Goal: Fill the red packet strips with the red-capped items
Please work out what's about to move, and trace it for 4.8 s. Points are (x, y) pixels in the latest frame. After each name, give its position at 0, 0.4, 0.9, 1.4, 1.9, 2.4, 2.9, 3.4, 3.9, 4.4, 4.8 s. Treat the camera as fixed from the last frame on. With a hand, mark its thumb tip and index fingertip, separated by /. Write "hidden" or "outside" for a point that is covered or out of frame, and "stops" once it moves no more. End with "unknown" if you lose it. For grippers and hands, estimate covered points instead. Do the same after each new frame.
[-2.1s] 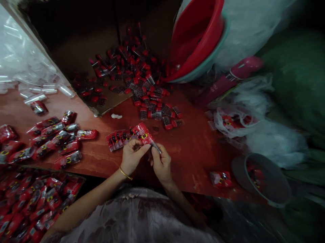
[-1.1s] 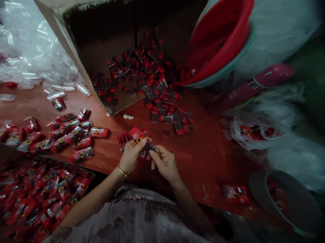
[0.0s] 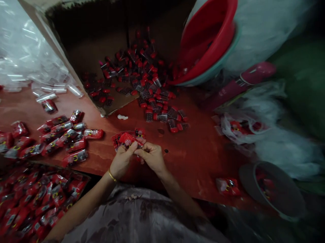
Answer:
red printed packet sleeve: (143, 154) (143, 154) (147, 147) (152, 138) (151, 139) (153, 143) (152, 160) (150, 147) (144, 139) stops
red-capped small container: hidden hidden hidden (173, 140) (173, 140) (173, 140) (173, 140) (173, 140) (178, 141) (175, 148) (176, 146)
left hand: (139, 142)/(143, 142) (39, 136)/(70, 127) (148, 154)/(150, 152) (152, 141)/(152, 134) (152, 144)/(152, 148) (150, 140)/(152, 144) (147, 154)/(148, 159) (155, 155)/(153, 150) (146, 138)/(143, 140) stops
right hand: (133, 150)/(140, 156) (171, 130)/(171, 122) (170, 149)/(167, 144) (156, 145)/(153, 146) (155, 145)/(151, 148) (158, 145)/(155, 144) (155, 151)/(152, 149) (158, 144)/(156, 153) (162, 140)/(162, 138) (167, 154)/(179, 146) (174, 149)/(177, 145)

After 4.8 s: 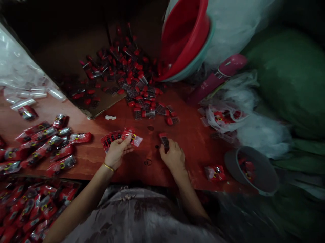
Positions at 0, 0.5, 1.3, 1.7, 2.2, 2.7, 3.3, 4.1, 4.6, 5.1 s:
red printed packet sleeve: (132, 138) (135, 142) (130, 137) (132, 137) (131, 136) (132, 140) (24, 144) stops
red-capped small container: (165, 142) (149, 154) (138, 148) (141, 150) (140, 144) (135, 142) (25, 146) stops
left hand: (133, 136)/(131, 140) (136, 139)/(137, 141) (136, 140)/(141, 143) (143, 145)/(148, 146) (138, 142)/(145, 147) (139, 143)/(143, 150) (114, 133)/(115, 127) (133, 138)/(130, 127) (134, 138)/(134, 141) (126, 139)/(123, 135)
right hand: (163, 145)/(166, 140) (155, 157)/(151, 158) (143, 152)/(139, 155) (143, 153)/(139, 157) (142, 150)/(139, 154) (136, 147)/(141, 154) (149, 137)/(150, 129) (138, 138)/(135, 142) (139, 139)/(136, 145) (144, 135)/(141, 142)

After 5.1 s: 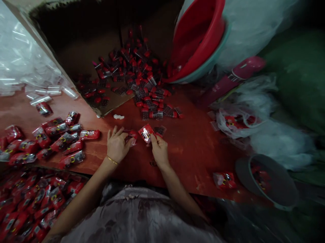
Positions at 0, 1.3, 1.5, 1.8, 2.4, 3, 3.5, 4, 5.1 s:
red printed packet sleeve: (147, 134) (139, 138) (138, 137) (141, 140) (140, 137) (141, 137) (137, 135) (135, 136) hidden
red-capped small container: (159, 132) (160, 136) (164, 143) (154, 155) (148, 147) (148, 145) (144, 145) (139, 143) hidden
left hand: (133, 138)/(130, 134) (139, 134)/(139, 137) (138, 135)/(137, 138) (142, 138)/(140, 141) (146, 145)/(144, 141) (146, 144)/(147, 145) (145, 141)/(144, 147) (140, 141)/(142, 150) (129, 133)/(129, 126)
right hand: (151, 135)/(147, 142) (162, 136)/(158, 131) (165, 147)/(162, 147) (158, 157)/(155, 158) (151, 151)/(149, 155) (147, 150)/(146, 155) (142, 149)/(141, 153) (142, 151)/(139, 155) (156, 141)/(155, 132)

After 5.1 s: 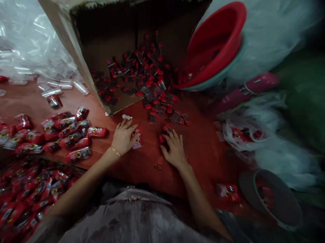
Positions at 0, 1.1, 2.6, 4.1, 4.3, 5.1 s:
red printed packet sleeve: hidden (141, 139) (144, 140) (145, 135) (148, 138) (138, 140)
red-capped small container: (164, 138) (169, 144) (157, 157) (155, 148) (156, 148) (141, 143)
left hand: (137, 134)/(137, 127) (146, 144)/(145, 145) (145, 138)/(143, 142) (151, 143)/(152, 147) (152, 145)/(153, 150) (149, 146)/(150, 146)
right hand: (162, 145)/(162, 136) (148, 144)/(149, 155) (158, 161)/(159, 155) (154, 152)/(153, 148) (155, 151)/(152, 149) (142, 150)/(150, 155)

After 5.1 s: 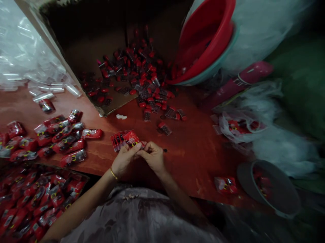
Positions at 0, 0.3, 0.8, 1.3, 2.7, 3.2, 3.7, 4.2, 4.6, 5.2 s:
red printed packet sleeve: (132, 140) (100, 134) (91, 138) (82, 142) stops
red-capped small container: (135, 142) (102, 136) (92, 139) (82, 142) stops
red printed packet sleeve: hidden hidden hidden hidden (137, 143) (137, 143) (137, 143) (143, 137) (141, 138) (141, 140)
red-capped small container: (165, 129) (165, 129) (161, 136) stops
left hand: (142, 144)/(144, 145) (105, 133)/(109, 138) (113, 132)/(115, 130) (134, 139)/(135, 135) (137, 139)/(138, 134) (137, 139)/(138, 136) (138, 141)/(138, 135) (140, 138)/(143, 131) (142, 139)/(141, 133) (144, 142)/(144, 143)
right hand: (136, 150)/(145, 154) (144, 138)/(152, 133) (159, 141)/(163, 133) (147, 146)/(147, 142) (145, 147)/(143, 146) (145, 144)/(144, 139) (145, 144)/(144, 141) (143, 143)/(144, 135) (147, 142)/(145, 144) (147, 144)/(145, 152)

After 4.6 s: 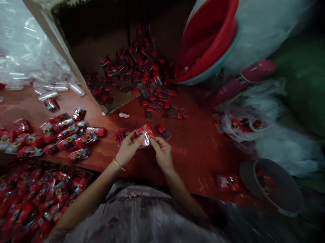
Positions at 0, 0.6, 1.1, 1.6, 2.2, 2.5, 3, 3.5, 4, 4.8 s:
red printed packet sleeve: (145, 135) (144, 138) (140, 137) (142, 136) (144, 136) (144, 136) (145, 134) (141, 132) (126, 132) (94, 124)
red-capped small container: (164, 132) (164, 132) (164, 132) (157, 150) (152, 148) (152, 146) (151, 143) (145, 138) (129, 134) (94, 124)
fanned stack of red packet sleeves: (123, 136) (123, 136) (123, 136) (123, 136) (123, 136) (123, 136) (123, 136) (123, 136) (123, 136) (131, 137)
left hand: (146, 136)/(144, 131) (147, 139)/(147, 141) (140, 132)/(140, 135) (142, 133)/(141, 138) (148, 139)/(146, 141) (151, 143)/(148, 144) (152, 142)/(150, 144) (149, 137)/(146, 143) (129, 134)/(132, 137) (128, 140)/(126, 129)
right hand: (150, 140)/(148, 142) (150, 142)/(148, 150) (159, 138)/(163, 130) (163, 151)/(158, 148) (157, 150)/(152, 149) (157, 147)/(153, 146) (156, 147)/(153, 147) (150, 143)/(149, 142) (140, 131)/(142, 126) (141, 149)/(137, 141)

